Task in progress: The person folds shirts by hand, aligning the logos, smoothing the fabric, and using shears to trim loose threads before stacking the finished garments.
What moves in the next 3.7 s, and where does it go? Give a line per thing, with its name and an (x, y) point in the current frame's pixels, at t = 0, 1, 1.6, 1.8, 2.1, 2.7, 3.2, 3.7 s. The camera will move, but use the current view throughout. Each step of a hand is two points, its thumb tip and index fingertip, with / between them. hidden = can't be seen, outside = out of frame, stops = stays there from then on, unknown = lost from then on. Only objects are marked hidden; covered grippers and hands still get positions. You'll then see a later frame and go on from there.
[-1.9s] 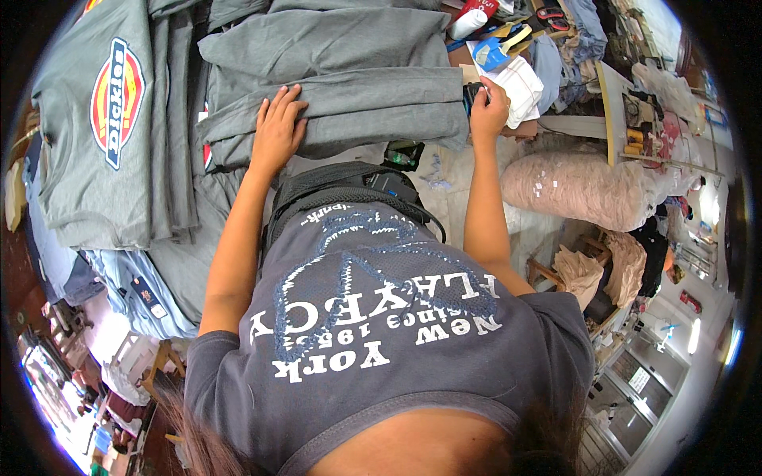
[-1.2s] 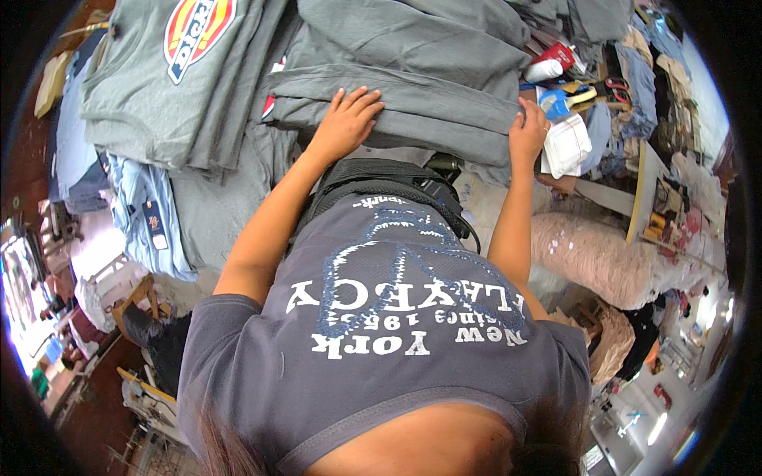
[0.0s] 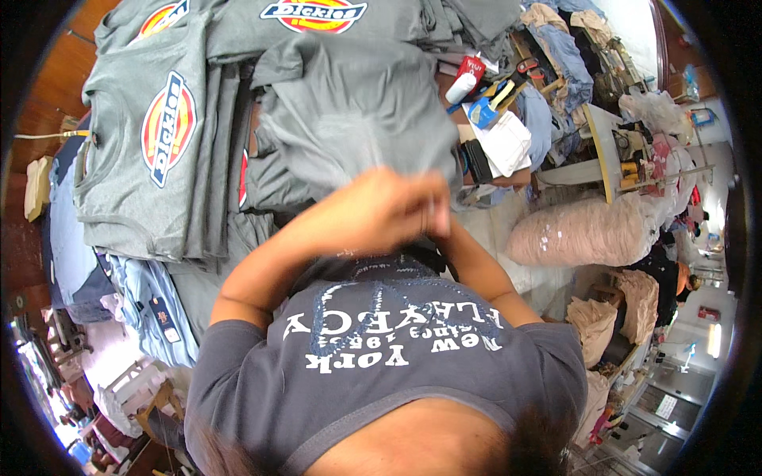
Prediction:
grey Dickies sleeveless shirt: (363, 143) (367, 132) (329, 254) (370, 257) (337, 294) (368, 235) (367, 243) (351, 234)
left hand: (425, 210)/(421, 200) (340, 147)/(337, 132) (326, 248)/(325, 227) (315, 253)/(316, 231) (312, 257)/(317, 235) (304, 211)/(311, 206) (286, 225)/(294, 221) (246, 231)/(261, 218)
right hand: (376, 187)/(376, 161) (380, 141)/(420, 80) (368, 227)/(351, 196) (466, 200)/(417, 146) (412, 299)/(404, 269) (448, 222)/(432, 217) (459, 218)/(432, 216) (476, 202)/(461, 201)

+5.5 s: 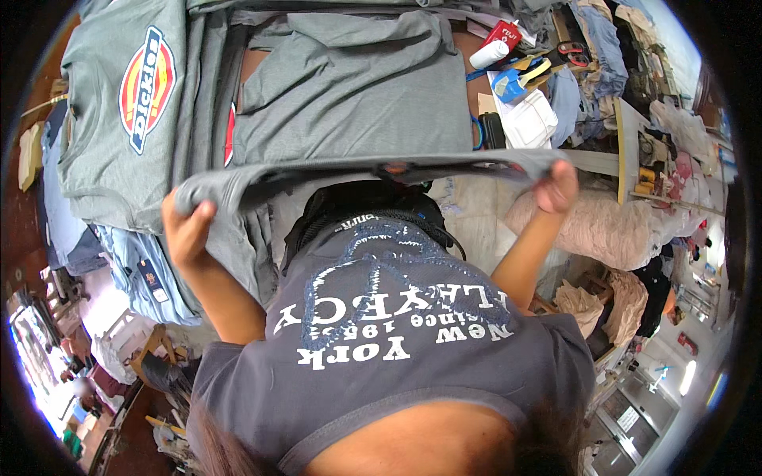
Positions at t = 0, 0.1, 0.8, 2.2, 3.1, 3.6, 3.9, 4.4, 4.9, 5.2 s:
grey Dickies sleeveless shirt: (369, 170) (369, 174) (361, 114) (360, 113) (360, 113) (357, 113) (347, 116) (352, 104) (374, 123) (366, 129)
left hand: (204, 175)/(213, 158) (195, 215)/(200, 187) (272, 46)/(279, 54) (283, 40)/(270, 23) (258, 40)/(271, 44) (215, 51)/(247, 48) (173, 81)/(214, 74) (381, 162)/(388, 122) (357, 156)/(359, 98) (383, 185)/(375, 119)
right hand: (557, 148)/(535, 134) (573, 167)/(552, 151) (460, 40)/(442, 45) (429, 39)/(439, 28) (460, 40)/(440, 43) (484, 43)/(456, 40) (522, 58)/(484, 59) (381, 125)/(362, 150) (436, 115)/(402, 93) (402, 144)/(360, 133)

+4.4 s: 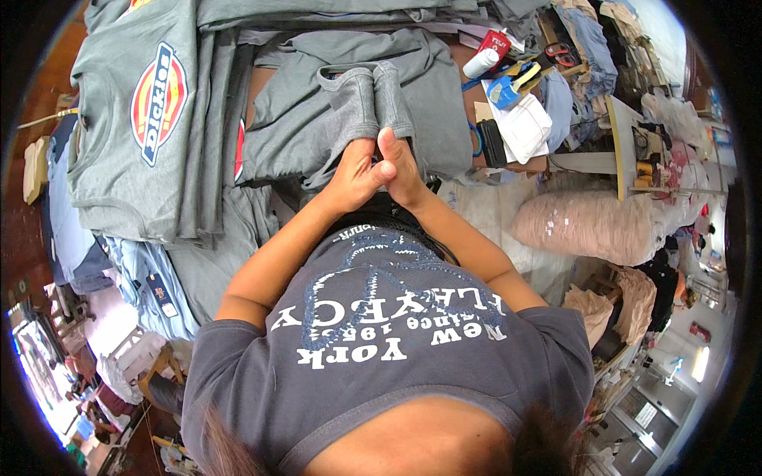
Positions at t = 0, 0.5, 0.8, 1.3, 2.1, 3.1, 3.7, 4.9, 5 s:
grey Dickies sleeveless shirt: (361, 117) (382, 133) (375, 139) (373, 139) (373, 139) (357, 132) (372, 118) (378, 123) (376, 123)
left hand: (391, 168)/(394, 133) (368, 163)/(366, 112) (394, 189)/(382, 131) (401, 207)/(390, 139) (399, 204)/(379, 128) (277, 65)/(255, 80) (391, 13)/(394, 21) (311, 14)/(345, 19) (296, 21)/(331, 25)
right hand: (389, 134)/(371, 160) (439, 122)/(405, 105) (409, 151)/(369, 144) (403, 160)/(367, 148) (408, 151)/(371, 158) (442, 31)/(419, 40) (406, 85)/(425, 119) (460, 168)/(468, 154) (457, 177)/(460, 167)

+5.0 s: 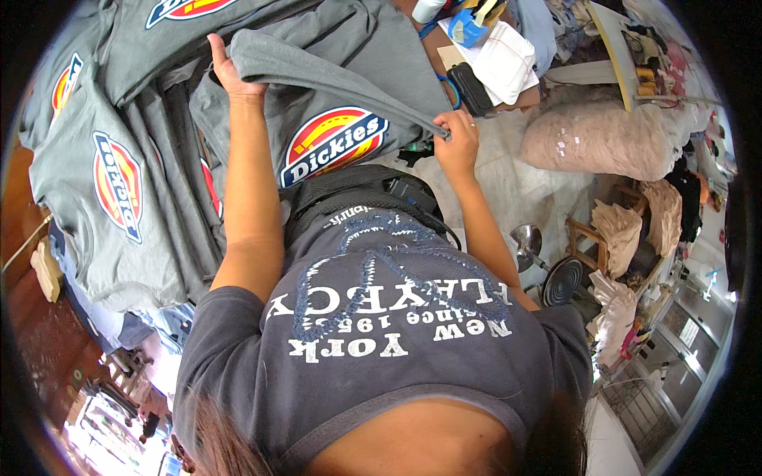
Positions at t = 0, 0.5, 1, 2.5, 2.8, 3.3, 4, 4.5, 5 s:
grey Dickies sleeveless shirt: (333, 109) (328, 114) (328, 100) (320, 116) (322, 117) (326, 117) (317, 131) (329, 124) (303, 139)
left hand: (207, 42)/(243, 29) (200, 67)/(234, 52) outside (299, 191)/(288, 175) (291, 187)/(281, 174) (284, 182)/(284, 168) (258, 187)/(251, 188) (292, 211)/(293, 204) (223, 213)/(217, 209)
right hand: (442, 133)/(442, 123) (439, 151)/(438, 146) (450, 113)/(464, 105) (355, 19)/(350, 24) (360, 81)/(352, 60) (357, 2)/outside (389, 2)/outside (399, 23)/(399, 13) (276, 34)/outside

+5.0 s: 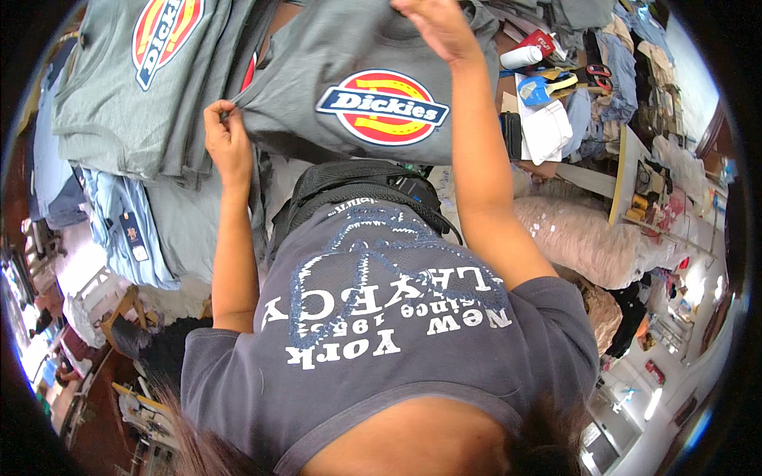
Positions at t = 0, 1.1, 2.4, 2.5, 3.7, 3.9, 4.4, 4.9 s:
grey Dickies sleeveless shirt: (369, 89) (366, 77) (385, 95) (387, 96) (376, 86) (379, 86) (382, 83) (377, 89)
left hand: (240, 115)/(238, 108) outside (303, 9)/(304, 2) (305, 9)/(304, 3) outside outside (285, 24)/(280, 9) (270, 133)/(261, 133)
right hand: outside (450, 16)/(470, 10) (479, 46)/(488, 45) (480, 47)/(491, 46) (468, 15)/(478, 12) (463, 14)/(474, 14) (484, 43)/(491, 39) (481, 163)/(487, 156)

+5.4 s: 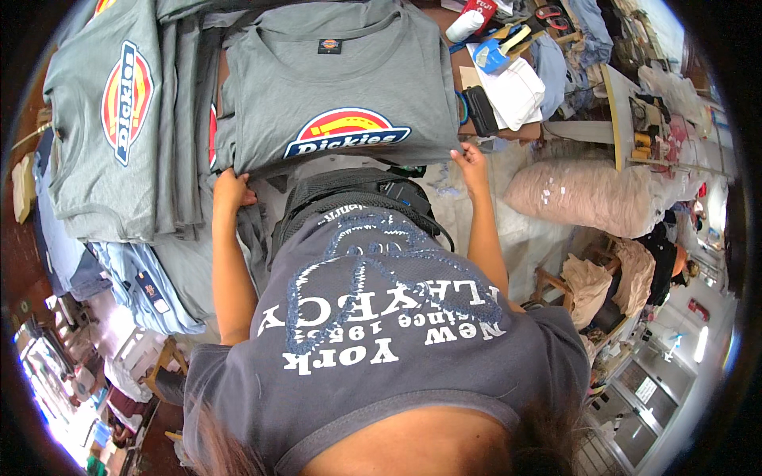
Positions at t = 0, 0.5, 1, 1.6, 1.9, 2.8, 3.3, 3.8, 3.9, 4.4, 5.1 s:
left hand: (249, 173)/(244, 178) (361, 136)/(368, 108) (398, 160)/(416, 125) (399, 159)/(416, 127) (288, 58)/(285, 41) (225, 37)/(227, 30) (293, 49)/(297, 37) (409, 157)/(429, 122) unknown
right hand: (452, 153)/(458, 149) (420, 94)/(414, 78) (405, 25)/(411, 17) (405, 13)/(409, 10) (399, 25)/(410, 21) (432, 33)/(440, 28) (408, 33)/(415, 30) (411, 18)/(417, 17) (410, 15)/(417, 14) (404, 23)/(415, 16) (402, 21)/(415, 15)

